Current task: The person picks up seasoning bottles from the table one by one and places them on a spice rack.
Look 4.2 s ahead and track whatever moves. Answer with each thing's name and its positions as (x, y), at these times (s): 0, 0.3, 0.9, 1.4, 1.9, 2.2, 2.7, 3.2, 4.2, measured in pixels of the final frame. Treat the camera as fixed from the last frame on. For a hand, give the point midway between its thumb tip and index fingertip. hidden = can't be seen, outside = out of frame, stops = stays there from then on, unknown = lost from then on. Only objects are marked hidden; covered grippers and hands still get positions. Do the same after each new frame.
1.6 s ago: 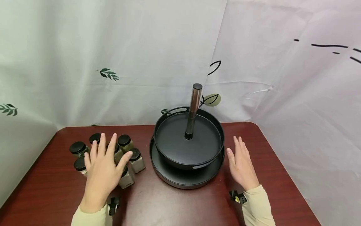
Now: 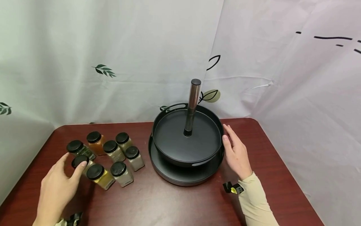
cream powder spice jar with black lid: (85, 166) (85, 166) (85, 165) (85, 166) (84, 166) (80, 164) (71, 158) (75, 144) (127, 116)
left hand: (67, 157) (73, 162) (76, 167) (76, 168) (75, 169) (70, 167) (60, 160) (64, 141) (122, 116)

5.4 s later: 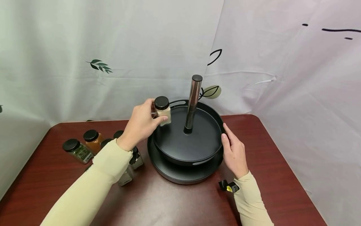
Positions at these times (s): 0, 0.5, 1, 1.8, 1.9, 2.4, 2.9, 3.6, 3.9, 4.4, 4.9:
left hand: (160, 110) (160, 112) (162, 113) (158, 112) (157, 112) (141, 113) (113, 123) (88, 159) (86, 170) (91, 178) (93, 179)

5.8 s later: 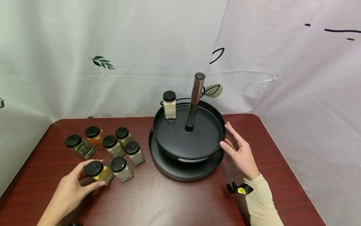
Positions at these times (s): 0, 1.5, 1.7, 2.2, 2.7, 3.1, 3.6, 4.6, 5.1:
yellow powder spice jar with black lid: (100, 173) (86, 157) (92, 152) (107, 139) (125, 125) (138, 118) (149, 113) (162, 117) (163, 118)
left hand: (96, 174) (78, 157) (84, 153) (102, 140) (121, 126) (136, 118) (147, 113) (160, 114) (161, 115)

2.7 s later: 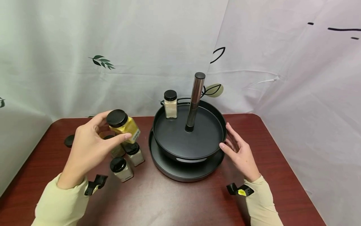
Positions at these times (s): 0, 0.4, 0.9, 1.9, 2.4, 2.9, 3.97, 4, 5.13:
yellow powder spice jar with black lid: (124, 126) (137, 119) (148, 114) (161, 118) (162, 118) (162, 118) (162, 115) stops
left hand: (121, 126) (135, 118) (146, 113) (160, 114) (161, 115) (160, 116) (124, 122) (123, 123) (116, 168)

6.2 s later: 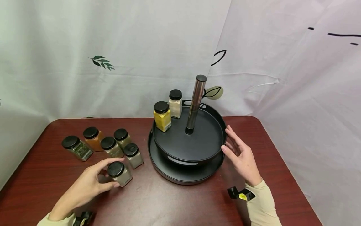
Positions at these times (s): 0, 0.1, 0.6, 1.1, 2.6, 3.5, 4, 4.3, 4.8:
gray-white powder spice jar with black lid: (120, 174) (119, 174) (120, 174) (121, 176) (133, 138) (153, 124) (161, 127) (163, 129) (164, 132)
left hand: (117, 174) (118, 174) (119, 175) (120, 176) (127, 135) (148, 119) (158, 122) (161, 124) (163, 126)

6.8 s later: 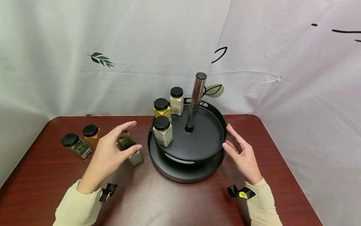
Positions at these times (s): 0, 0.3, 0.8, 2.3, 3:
left hand: (134, 135) (130, 143) (130, 150) (129, 152) (129, 154)

